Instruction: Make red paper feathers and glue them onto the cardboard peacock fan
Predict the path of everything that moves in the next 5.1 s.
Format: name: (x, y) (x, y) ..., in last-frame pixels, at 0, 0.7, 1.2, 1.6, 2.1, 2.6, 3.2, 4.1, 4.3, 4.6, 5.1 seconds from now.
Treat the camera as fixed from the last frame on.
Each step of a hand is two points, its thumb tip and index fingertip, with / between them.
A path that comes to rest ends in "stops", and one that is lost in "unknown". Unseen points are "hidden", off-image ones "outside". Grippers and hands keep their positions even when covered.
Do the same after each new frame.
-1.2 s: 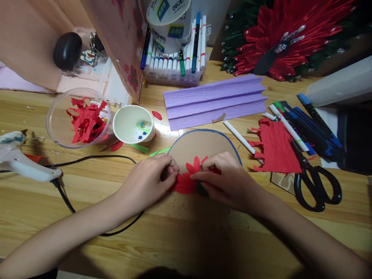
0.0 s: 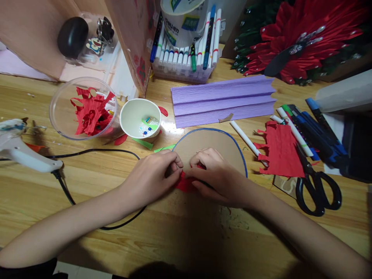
left hand: (177, 170)/(180, 172) (176, 170)/(172, 174) (176, 169)/(173, 173) (181, 172)/(177, 170) (182, 174)/(178, 172) (178, 164)/(175, 168) stops
right hand: (193, 181)/(189, 179) (195, 182)/(187, 180) (196, 182)/(190, 181) (201, 184)/(193, 180) (199, 185)/(192, 179) (193, 182)/(191, 180) (199, 173)/(194, 175) (207, 195)/(195, 184) (203, 193)/(192, 182) (201, 192)/(191, 182) (197, 193)/(186, 182)

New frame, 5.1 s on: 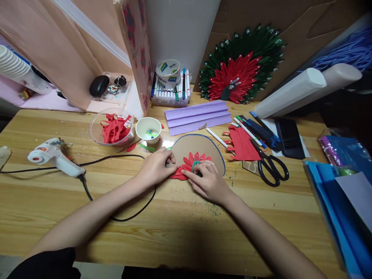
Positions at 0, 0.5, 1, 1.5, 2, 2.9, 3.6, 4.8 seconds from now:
left hand: (177, 165)/(174, 164) (177, 165)/(174, 164) (177, 165)/(174, 164) (180, 166)/(175, 164) (186, 174)/(186, 174) (184, 172)/(181, 172) (186, 173)/(186, 170) (185, 171)/(183, 170)
right hand: (192, 179)/(182, 172) (187, 173)/(186, 170) (186, 169)/(187, 170) (186, 170)/(186, 170) (193, 174)/(192, 173) (192, 172)/(191, 173) stops

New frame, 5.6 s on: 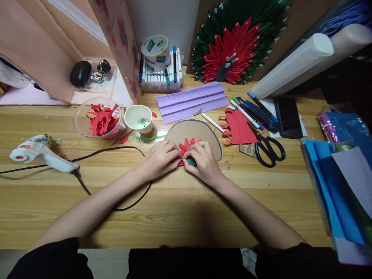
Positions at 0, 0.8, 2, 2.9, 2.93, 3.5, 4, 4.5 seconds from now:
left hand: (181, 160)/(180, 158) (177, 157)/(175, 154) (180, 159)/(182, 158) (173, 154)/(170, 154) (173, 154)/(170, 154) (172, 152)/(169, 151) (171, 156)/(171, 154) (171, 156)/(172, 156)

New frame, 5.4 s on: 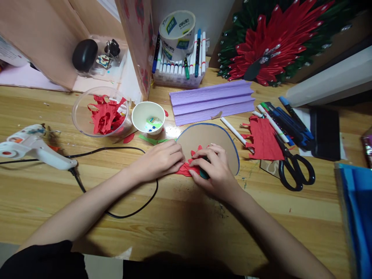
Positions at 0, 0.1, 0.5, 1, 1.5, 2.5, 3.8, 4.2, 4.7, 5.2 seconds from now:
cardboard peacock fan with blue rim: (206, 146) (206, 146) (206, 146) (206, 146) (206, 146) (206, 146) (251, 145) (358, 52) (240, 157) (265, 160)
red crepe paper sheet: (263, 139) (263, 139) (263, 139) (263, 139) (263, 139) (263, 139) (263, 139) (263, 139) (262, 134) (291, 139)
left hand: (185, 162)/(181, 162) (185, 162)/(181, 162) (184, 163)/(180, 162) (184, 163)/(180, 162) (180, 161)/(181, 161) (181, 162)/(182, 161) (196, 138)/(184, 138) (213, 51)/(206, 67) (180, 133)/(182, 131) (199, 145)/(187, 129)
right hand: (191, 169)/(190, 167) (191, 167)/(190, 167) (187, 162)/(188, 165) (185, 161)/(188, 165) (218, 157)/(205, 158) (234, 159)/(225, 158) (295, 173)/(269, 163) (288, 167)/(262, 165) (259, 153)/(261, 143) (315, 154)/(299, 150)

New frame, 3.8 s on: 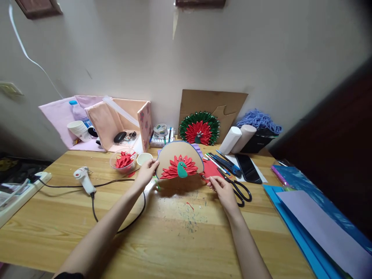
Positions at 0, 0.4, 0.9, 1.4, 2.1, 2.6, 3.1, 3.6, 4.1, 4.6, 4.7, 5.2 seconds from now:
cardboard peacock fan with blue rim: (180, 161) (187, 138) (181, 168) (183, 163) stops
red crepe paper sheet: (212, 170) (212, 170) (210, 169) (220, 168) (218, 181) (222, 181) (215, 164) (198, 153) (193, 144) (201, 151) stops
black scissors: (239, 190) (239, 190) (239, 190) (239, 190) (239, 190) (237, 189) (236, 187) (234, 186) (211, 198) (216, 193) stops
left hand: (162, 160)/(161, 165) (164, 138)/(166, 141) (161, 165)/(163, 166) (170, 170)/(165, 165) (222, 174)/(216, 172) (224, 173)/(218, 173) (224, 166)/(219, 165) (204, 154)/(201, 154) (198, 146)/(196, 148) (206, 152)/(203, 151) stops
right hand: (209, 178)/(207, 180) (209, 177)/(205, 182) (209, 179)/(209, 173) (224, 172)/(223, 173) (224, 176)/(222, 171) (228, 173)/(230, 169) (231, 172)/(230, 176) (232, 186)/(235, 185) (213, 189)/(202, 194) (220, 181)/(204, 187) (218, 183)/(203, 189) (220, 182)/(207, 190)

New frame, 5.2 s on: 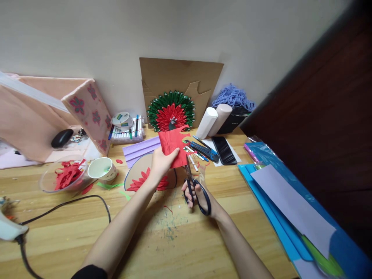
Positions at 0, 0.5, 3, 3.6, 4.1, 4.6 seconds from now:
red crepe paper sheet: (174, 146) (173, 149) (187, 168) (186, 165) (195, 161) (188, 159)
black scissors: (195, 191) (192, 193) (200, 183) (217, 174) (223, 176) (203, 182)
left hand: (179, 148)/(177, 145) (180, 149)/(177, 148) (193, 172)/(191, 168) (186, 163)/(182, 162) (204, 166)/(201, 166) unknown
right hand: (197, 185)/(184, 191) (196, 187)/(182, 193) (200, 173)/(191, 184) (197, 171)/(207, 173) (207, 168)/(214, 170) (211, 173)/(191, 180)

